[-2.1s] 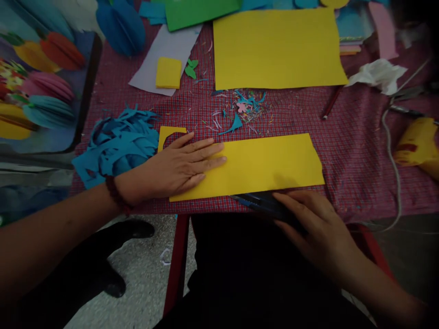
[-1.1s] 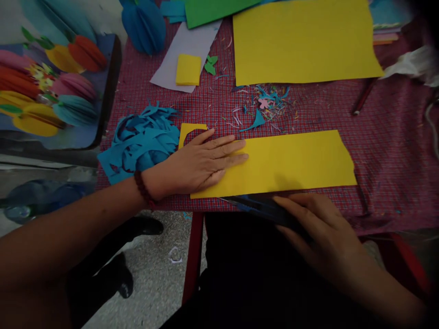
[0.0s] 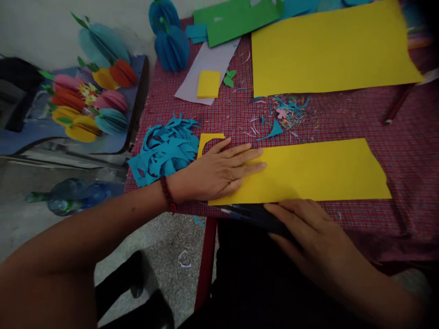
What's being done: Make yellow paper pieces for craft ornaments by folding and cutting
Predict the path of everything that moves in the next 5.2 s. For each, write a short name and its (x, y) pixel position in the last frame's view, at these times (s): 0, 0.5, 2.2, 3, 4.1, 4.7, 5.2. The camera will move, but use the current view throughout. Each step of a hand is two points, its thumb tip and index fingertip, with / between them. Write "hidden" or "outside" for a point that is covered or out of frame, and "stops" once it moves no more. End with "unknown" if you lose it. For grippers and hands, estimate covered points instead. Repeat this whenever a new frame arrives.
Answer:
blue and black utility knife: (259, 218) outside hidden hidden (423, 154) stops
folded yellow paper piece: (298, 172) (298, 172) (313, 162) outside outside outside hidden
left hand: (243, 181)/(266, 168) (260, 200)/(292, 165) (298, 192)/(291, 168) unknown
right hand: (278, 234)/(266, 216) outside (423, 152)/(397, 158) unknown

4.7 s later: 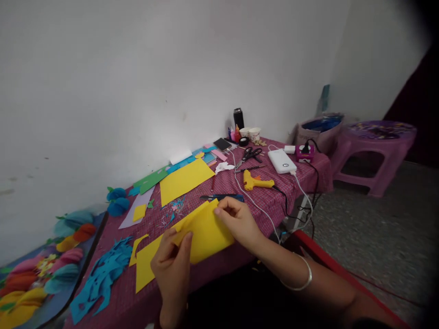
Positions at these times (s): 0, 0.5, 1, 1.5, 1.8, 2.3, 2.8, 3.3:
folded yellow paper piece: (204, 232) (212, 235) (213, 238) (213, 241) (212, 242) (213, 239) (213, 241) (219, 248)
right hand: (214, 211)/(221, 216) (222, 211)/(229, 216) (227, 212)/(233, 221) (228, 214)/(233, 224) (227, 214)/(233, 224) (227, 215)/(234, 223) (226, 214)/(234, 222) (226, 220)/(237, 228)

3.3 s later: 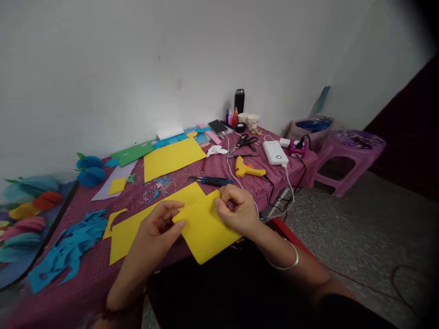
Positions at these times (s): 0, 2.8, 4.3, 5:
blue and black utility knife: (214, 181) (219, 178) (214, 251) (217, 252)
folded yellow paper piece: (207, 228) hidden (177, 214) (181, 210)
right hand: (218, 201)/(229, 210) (217, 185)/(213, 179) (212, 236)/(206, 243) (212, 244)/(206, 249)

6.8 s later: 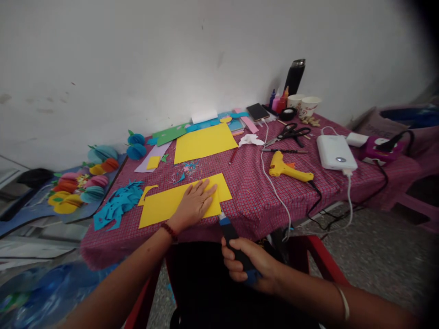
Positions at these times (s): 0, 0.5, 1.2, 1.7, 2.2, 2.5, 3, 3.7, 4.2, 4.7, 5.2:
blue and black utility knife: (237, 247) (238, 239) (233, 239) (234, 237) (230, 232) (229, 229) (253, 208) (243, 180) (243, 180) (251, 176) (244, 213)
folded yellow paper piece: (204, 201) (204, 201) (206, 202) (205, 203) (205, 204) (206, 204) (207, 204) (208, 205) (195, 198) (202, 203) (203, 208)
left hand: (211, 199)/(216, 187) (211, 199)/(212, 184) (214, 202)/(213, 185) (216, 204)/(215, 186) (217, 206)/(214, 185) unknown
right hand: (229, 242)/(224, 243) (232, 234)/(225, 236) (226, 233)/(222, 234) (227, 232)/(222, 233) (221, 228)/(218, 226) (221, 225)/(220, 225) (244, 204)/(240, 205) (241, 198)/(232, 192) (222, 217)/(210, 210) (254, 185)/(249, 177) (240, 206)/(232, 213)

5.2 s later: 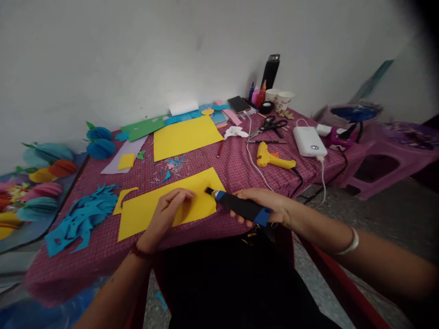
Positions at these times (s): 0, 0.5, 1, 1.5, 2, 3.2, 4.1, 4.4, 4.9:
blue and black utility knife: (240, 207) (231, 208) (243, 169) (232, 172) (252, 178) stops
folded yellow paper piece: (196, 207) (199, 203) (199, 203) (200, 202) (188, 183) (185, 198) (178, 155) (179, 158) (174, 150)
left hand: (186, 194)/(192, 199) (210, 210)/(209, 188) (209, 229)/(209, 190) (207, 221)/(206, 186) (178, 183)/(186, 180) (162, 198)/(162, 191) (168, 148)/(178, 150) (170, 149)/(178, 151) (160, 145)/(176, 145)
right hand: (235, 199)/(228, 208) (223, 204)/(220, 207) (243, 176)/(239, 170) (235, 183)/(229, 174) (210, 186)/(205, 155) (206, 192)/(209, 196) (188, 139)/(187, 145) (196, 153)/(176, 142) (181, 141)/(185, 149)

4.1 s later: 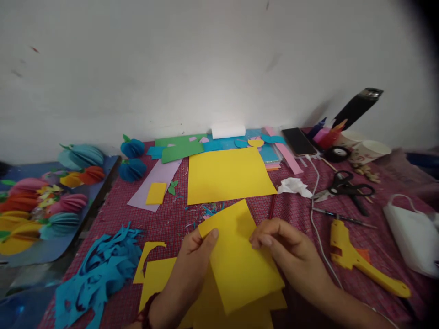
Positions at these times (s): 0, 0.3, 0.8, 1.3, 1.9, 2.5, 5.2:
folded yellow paper piece: (240, 256) (240, 262) (232, 241) (232, 237) (230, 238) (227, 239) outside
right hand: (260, 237)/(258, 248) (270, 263)/(252, 260) (246, 231)/(247, 239) (246, 224)/(243, 227) (242, 226)/(238, 231) (242, 225)/(245, 233) unknown

